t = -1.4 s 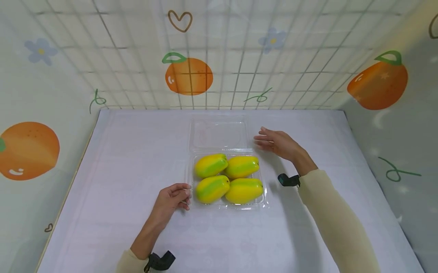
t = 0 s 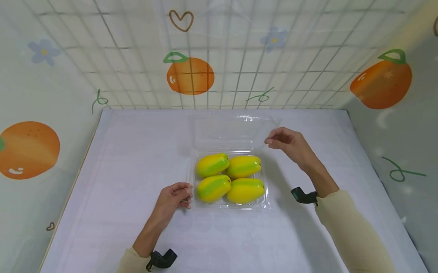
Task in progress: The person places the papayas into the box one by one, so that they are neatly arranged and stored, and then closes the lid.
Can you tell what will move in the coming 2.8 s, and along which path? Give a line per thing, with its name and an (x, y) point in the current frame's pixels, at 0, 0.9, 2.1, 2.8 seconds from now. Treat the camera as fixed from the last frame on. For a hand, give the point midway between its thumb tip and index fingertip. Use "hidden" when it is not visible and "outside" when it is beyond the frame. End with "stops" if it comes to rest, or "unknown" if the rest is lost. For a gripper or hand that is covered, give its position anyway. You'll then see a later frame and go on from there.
clear plastic clamshell box lid: (233, 132) (230, 178) stops
left hand: (206, 187) (205, 188) (205, 186) (209, 201)
right hand: (279, 140) (278, 178) (276, 203) (276, 203)

